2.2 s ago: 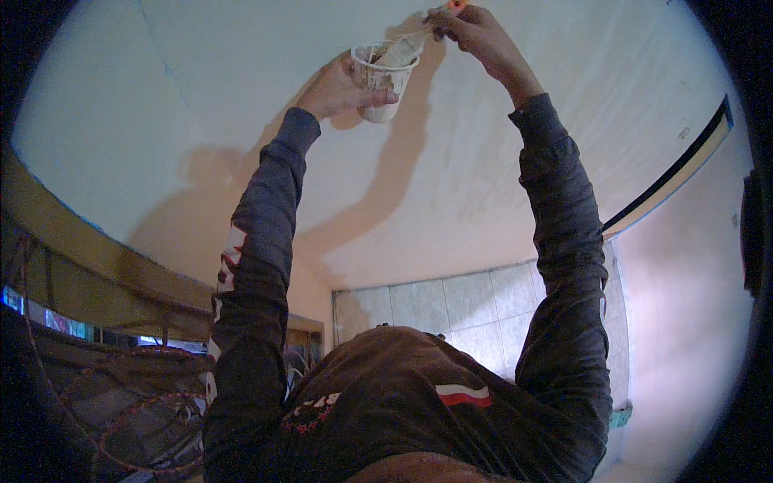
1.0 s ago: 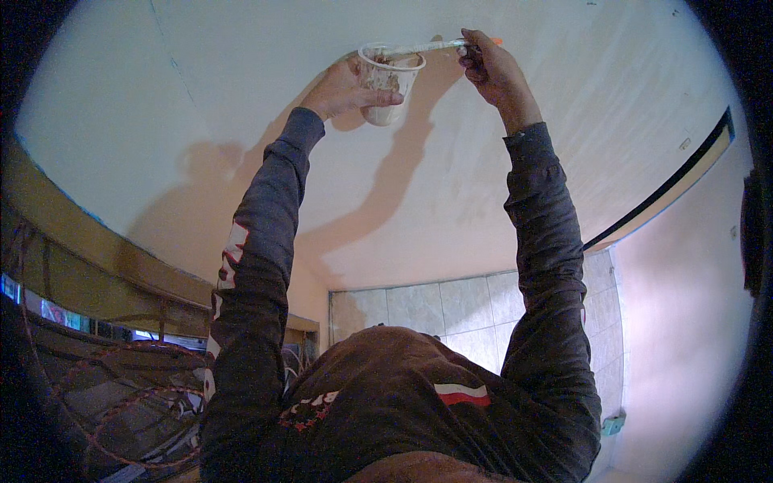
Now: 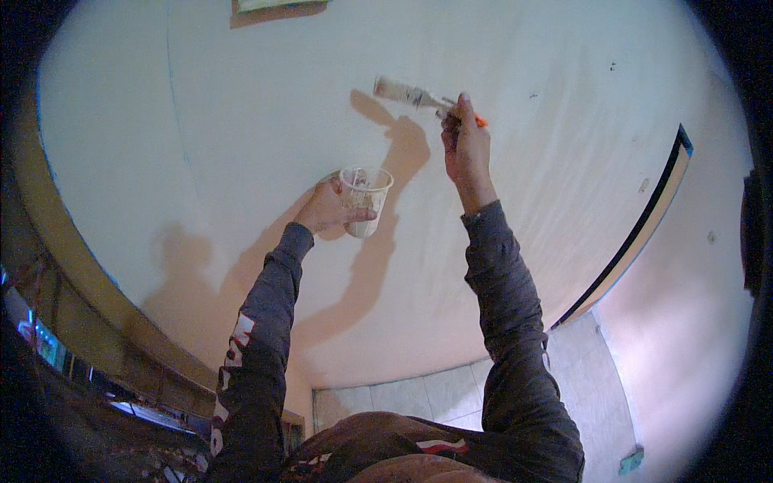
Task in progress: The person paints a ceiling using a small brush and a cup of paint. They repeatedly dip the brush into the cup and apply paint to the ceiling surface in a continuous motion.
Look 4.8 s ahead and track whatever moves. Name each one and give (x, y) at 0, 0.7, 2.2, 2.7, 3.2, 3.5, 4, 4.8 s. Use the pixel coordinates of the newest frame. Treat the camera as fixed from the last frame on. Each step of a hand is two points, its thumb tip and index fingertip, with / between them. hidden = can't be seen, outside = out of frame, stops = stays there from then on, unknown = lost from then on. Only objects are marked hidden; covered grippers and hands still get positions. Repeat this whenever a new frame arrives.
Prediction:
small paintbrush with orange handle: (430, 101) hidden (451, 84) (447, 70) (441, 56) (444, 68) (435, 106) (422, 161)
left hand: (368, 214)/(359, 184) (379, 216)/(368, 184) (379, 220)/(371, 190) (368, 206)/(368, 184) (379, 219)/(370, 186) (379, 219)/(368, 183) (383, 220)/(377, 182) (372, 219)/(364, 187)
right hand: (464, 95)/(450, 108) outside (451, 99)/(454, 81) outside (439, 72)/(441, 57) (443, 83)/(447, 63) outside (428, 183)/(427, 161)

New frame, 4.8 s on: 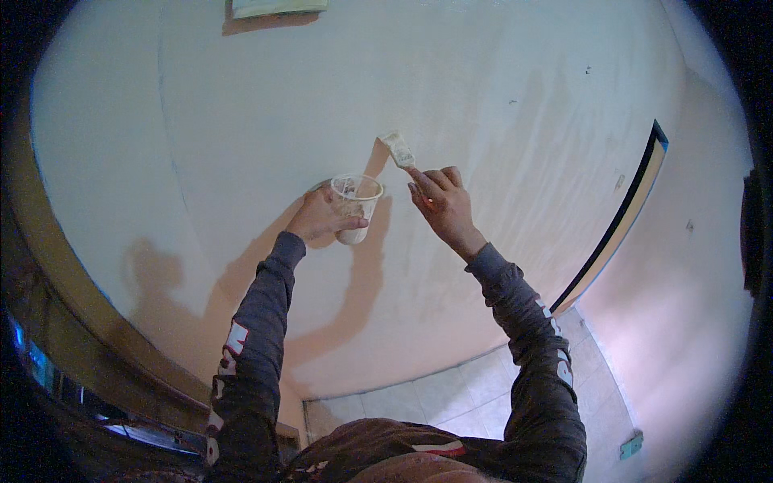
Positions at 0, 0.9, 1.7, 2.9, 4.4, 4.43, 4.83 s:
paint-stained plastic cup: (355, 209) (344, 208) stops
small paintbrush with orange handle: (408, 167) (444, 222) (453, 184) (495, 127) (541, 88) (526, 87) (532, 126)
right hand: (414, 187)/(414, 166) (448, 231)/(450, 217) (452, 200)/(455, 186) (491, 138)/(495, 129) (530, 84)/(532, 80) (526, 93)/(528, 87) (538, 129)/(536, 123)

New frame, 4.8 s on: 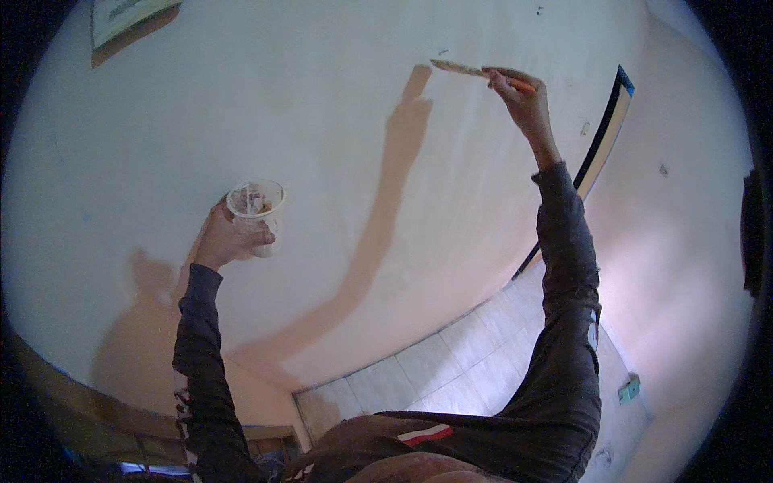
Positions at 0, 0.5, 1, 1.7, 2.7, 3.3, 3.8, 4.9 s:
paint-stained plastic cup: (258, 217) (257, 217) (260, 217) (261, 216) (263, 216) (250, 208) (240, 206) (251, 201)
small paintbrush with orange handle: (482, 74) (450, 77) outside outside (439, 139) (414, 286) (397, 346) (246, 185)
left hand: (270, 239)/(257, 196) (269, 239)/(256, 196) (274, 238)/(259, 197) (275, 237)/(258, 196) (276, 234)/(261, 193) (262, 222)/(248, 186) (253, 217)/(240, 184) (258, 233)/(248, 188)
right hand: (491, 76)/(487, 69) (459, 75)/(454, 73) outside outside (441, 156)/(440, 140) (419, 291)/(419, 287) (409, 344)/(402, 352) (240, 192)/(249, 183)

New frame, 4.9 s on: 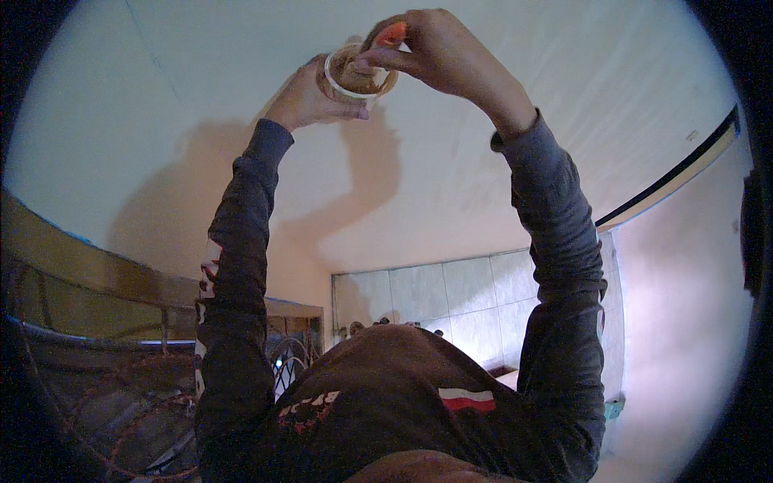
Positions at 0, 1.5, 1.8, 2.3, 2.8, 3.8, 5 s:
paint-stained plastic cup: (360, 76) (358, 82) (356, 82) (353, 81) (354, 79) (352, 90) (354, 85)
small paintbrush with orange handle: (373, 53) (425, 45) (427, 50) (421, 50) (423, 37) outside hidden
left hand: (364, 117)/(358, 60) (366, 104)/(357, 55) (364, 106)/(354, 57) (366, 98)/(354, 58) (364, 95)/(356, 58) (362, 109)/(354, 70) (370, 106)/(361, 71)
right hand: (364, 59)/(375, 52) (463, 22)/(461, 41) (461, 27)/(451, 41) (456, 41)/(435, 43) (461, 22)/(437, 36) outside unknown

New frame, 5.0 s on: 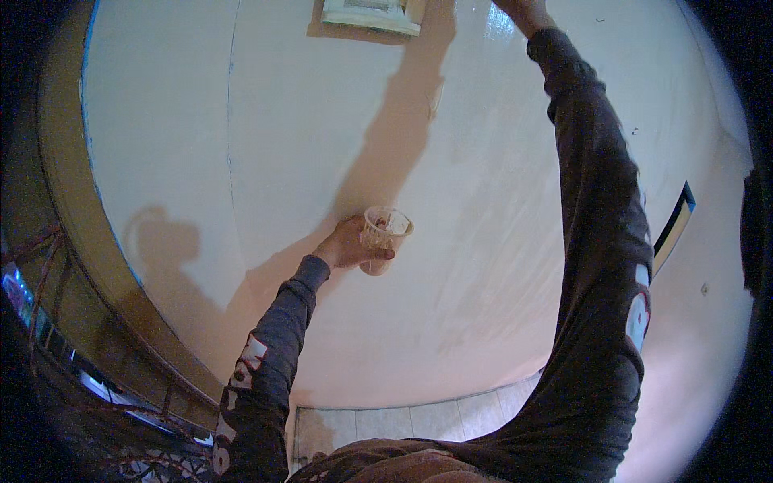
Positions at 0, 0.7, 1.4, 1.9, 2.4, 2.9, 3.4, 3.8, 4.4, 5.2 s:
small paintbrush with orange handle: hidden (494, 73) (500, 28) (468, 143) (468, 60) outside (424, 160) (496, 61) (468, 115) (448, 137)
right hand: outside (497, 85)/(497, 71) (493, 25)/(493, 12) (473, 165)/(474, 144) outside (464, 3)/outside (431, 187)/(428, 160) (491, 65)/(493, 55) (469, 137)/(469, 120) (448, 159)/(445, 136)

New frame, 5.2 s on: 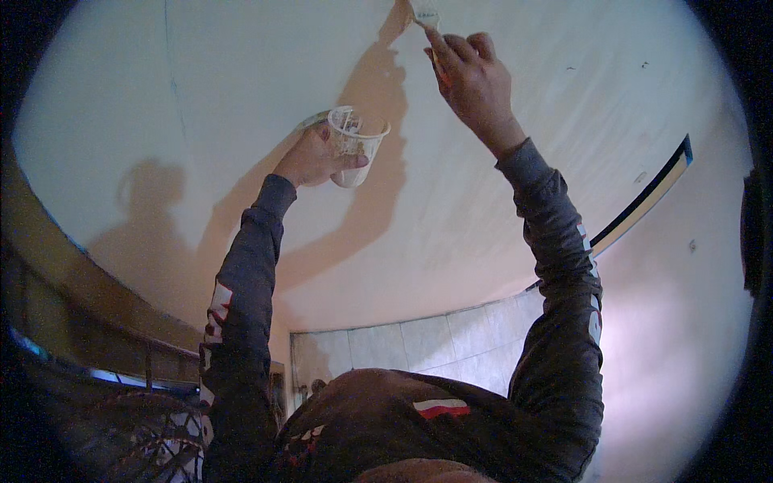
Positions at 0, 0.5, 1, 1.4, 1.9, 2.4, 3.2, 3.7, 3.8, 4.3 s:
small paintbrush with orange handle: (432, 34) (452, 133) (457, 135) (460, 137) (463, 139) (465, 158) (466, 185) (489, 173) (492, 171) (517, 159)
right hand: (433, 58)/(429, 32) (457, 142)/(453, 128) (489, 44)/(484, 42) (517, 42)/(508, 42) (476, 136)/(467, 135) (524, 12)/(518, 12) (473, 185)/(467, 182) (517, 84)/(511, 81) (528, 68)/(521, 64) (524, 152)/(519, 152)

